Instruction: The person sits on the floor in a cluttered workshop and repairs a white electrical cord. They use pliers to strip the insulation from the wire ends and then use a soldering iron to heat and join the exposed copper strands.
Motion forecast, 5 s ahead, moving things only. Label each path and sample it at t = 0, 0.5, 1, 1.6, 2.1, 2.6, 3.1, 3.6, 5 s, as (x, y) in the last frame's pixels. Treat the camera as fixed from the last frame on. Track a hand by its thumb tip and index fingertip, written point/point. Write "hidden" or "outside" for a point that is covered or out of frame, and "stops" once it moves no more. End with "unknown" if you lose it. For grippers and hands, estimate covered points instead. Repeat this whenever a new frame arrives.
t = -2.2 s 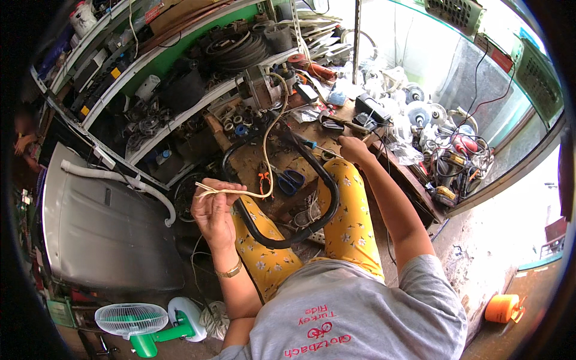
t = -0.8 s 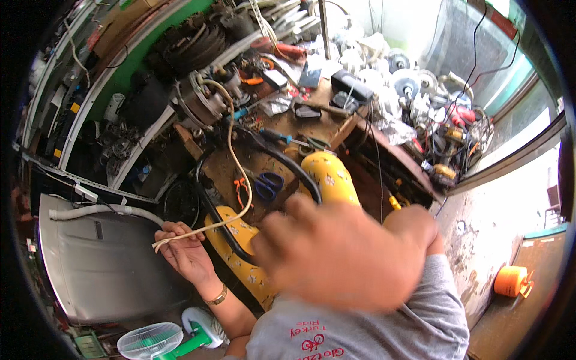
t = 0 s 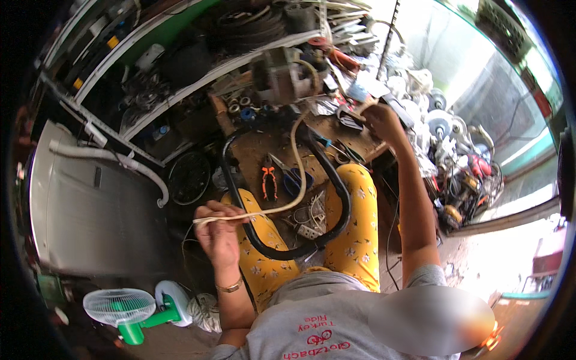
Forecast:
white electrical cord: (301, 171) (314, 161) (309, 163) (288, 164) (315, 164) (306, 160) (314, 151) (299, 151) (296, 146)
left hand: (221, 220)/(224, 214) (266, 210)/(269, 209) (220, 202)/(224, 196) (180, 209)/(185, 194) (222, 206)/(228, 196) (226, 211)/(230, 204) (245, 218)/(248, 223) (270, 213)/(275, 215) (288, 211)/(284, 214)
right hand: (366, 115)/(365, 113) (329, 122)/(330, 122) (324, 133)/(319, 129) (347, 136)/(347, 133) (293, 184)/(291, 176) (295, 214)/(297, 203) (267, 222)/(268, 214) (272, 201)/(272, 203) (283, 185)/(280, 189)

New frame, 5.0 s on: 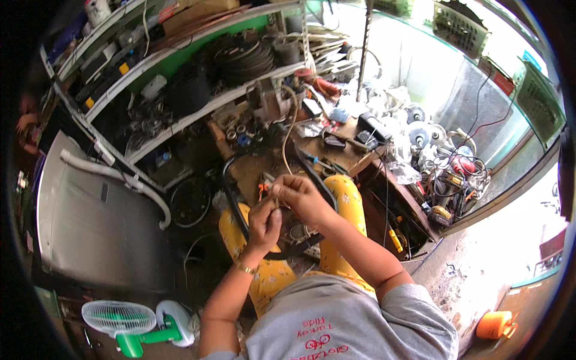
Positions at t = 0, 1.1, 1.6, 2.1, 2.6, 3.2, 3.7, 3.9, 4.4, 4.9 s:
pliers with dark green handles: (334, 167) (349, 148) (293, 183) (288, 188) (287, 196) (289, 221) (297, 201) (293, 202) (301, 199) (295, 216)
left hand: (280, 207)/(277, 212) (253, 196)/(267, 202) (257, 202)/(270, 204) (264, 208)/(269, 217) (270, 197)/(279, 211) (271, 215)/(280, 221) (281, 206)/(280, 209) (280, 205)/(281, 212) (279, 209)/(277, 223) (272, 210)/(275, 217)
right hand: (275, 185)/(273, 190) (352, 154)/(351, 153) (314, 196)/(300, 182) (311, 200)/(301, 189) (293, 216)/(289, 190) (294, 217)/(288, 228) (305, 211)/(302, 193) (300, 213)/(299, 196) (319, 211)/(310, 201) (300, 233)/(300, 230)

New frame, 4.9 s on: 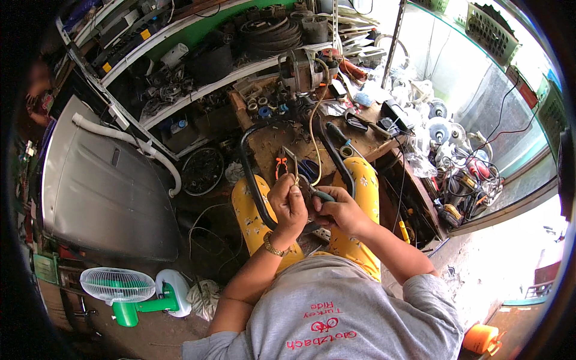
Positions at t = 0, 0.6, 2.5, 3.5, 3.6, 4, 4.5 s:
white electrical cord: (311, 130) (314, 129) (305, 126) (294, 132) (295, 131) (298, 136) (285, 140)
pliers with dark green handles: (314, 193) (323, 181) (291, 178) (310, 191) (312, 193) (318, 197) (282, 206)
orange and black pliers: (282, 166) (282, 166) hidden (378, 204) (375, 209) (385, 188) (313, 192)
left hand: (293, 184)/(293, 193) (302, 184)/(296, 194) (289, 171)/(296, 177) (341, 181)/(330, 177) (344, 184)/(335, 180) (328, 203)/(322, 200) (305, 214)/(297, 206)
right hand: (318, 211)/(318, 208) (334, 201)/(327, 185) (309, 185)/(307, 182) (386, 226)/(371, 206) (382, 228)/(370, 210) (385, 218)/(375, 197) (348, 182)/(323, 177)

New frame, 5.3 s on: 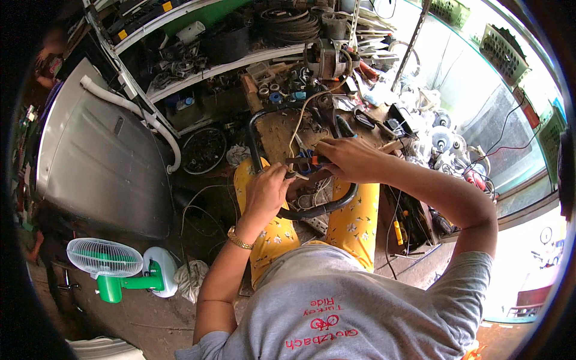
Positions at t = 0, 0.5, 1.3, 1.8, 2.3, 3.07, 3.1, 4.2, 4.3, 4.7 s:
white electrical cord: (300, 120) (298, 116) (292, 111) (296, 106) (288, 111) (288, 106) (281, 102) (301, 105) (284, 101) (296, 98)
pliers with dark green handles: hidden hidden (261, 171) (262, 167) (263, 169) hidden hidden hidden hidden (278, 135)
orange and black pliers: (311, 161) (295, 161) (275, 148) (278, 144) (297, 147) hidden hidden (299, 140) stops
left hand: (294, 177)/(287, 174) (280, 173)/(273, 173) (264, 171)/(257, 172) (269, 167)/(261, 172) (267, 165)/(263, 165) (283, 176)/(277, 173) (285, 177)/(279, 173) (294, 183)/(286, 179) (304, 190)/(297, 181) (285, 133)/(278, 132)
right hand: (325, 170)/(323, 155) (295, 168)/(305, 156) (276, 153)/(289, 148) (280, 150)/(290, 145) (299, 147)/(302, 134) (263, 153)/(265, 149) (262, 150)/(264, 146) (285, 170)/(295, 163) (292, 167)/(296, 161) (318, 175)/(317, 157)

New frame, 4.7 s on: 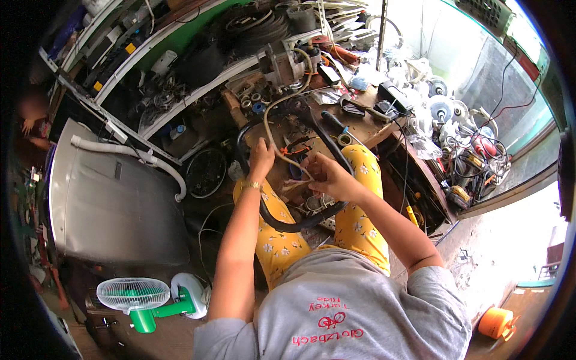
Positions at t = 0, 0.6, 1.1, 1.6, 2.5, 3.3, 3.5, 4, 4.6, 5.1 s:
white electrical cord: (267, 110) (246, 113) (261, 122) (268, 107) (260, 109) (267, 133) (270, 131) (271, 121) stops
blue-handled scissors: (300, 167) hidden hidden (310, 169) (311, 160) (291, 162) stops
left hand: (273, 143)/(266, 142) (274, 177)/(284, 181) (253, 193)/(257, 190) (248, 146)/(253, 147) (272, 155)/(270, 155) (240, 216)/(253, 221) (262, 221)/(268, 228) (260, 238)/(258, 239) (264, 217)/(266, 208) (270, 180)/(267, 169)
right hand: (309, 183)/(303, 165) (281, 179)/(286, 170) (294, 165)/(297, 148) (314, 170)/(307, 167) (319, 174)/(316, 148) (299, 165)/(303, 161) (269, 180)/(267, 192) (270, 173)/(269, 190) (280, 181)/(274, 196) (273, 190)/(273, 159)

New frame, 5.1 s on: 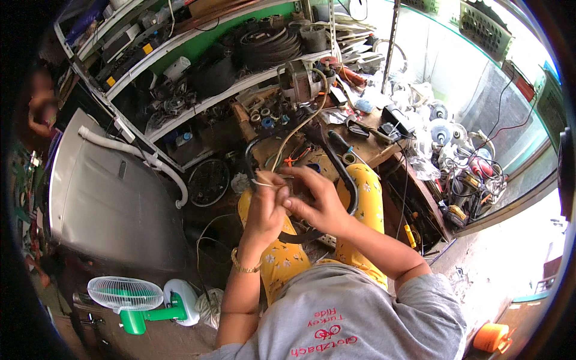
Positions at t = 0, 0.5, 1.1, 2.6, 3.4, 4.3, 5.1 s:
blue-handled scissors: (308, 168) (303, 173) (300, 176) (309, 172) (325, 193) (310, 198) (315, 199)
left hand: (282, 190)/(279, 179) (289, 190)/(290, 184) (249, 182)/(259, 181) (287, 188)/(285, 191) (269, 181)/(268, 180) (276, 187)/(271, 190) (289, 194)/(277, 196)
right hand: (286, 199)/(288, 170) (277, 182)/(279, 175) (311, 179)/(303, 170) (292, 182)/(307, 155) (317, 216)/(320, 184) (309, 214)/(307, 183) (324, 209)/(314, 184)

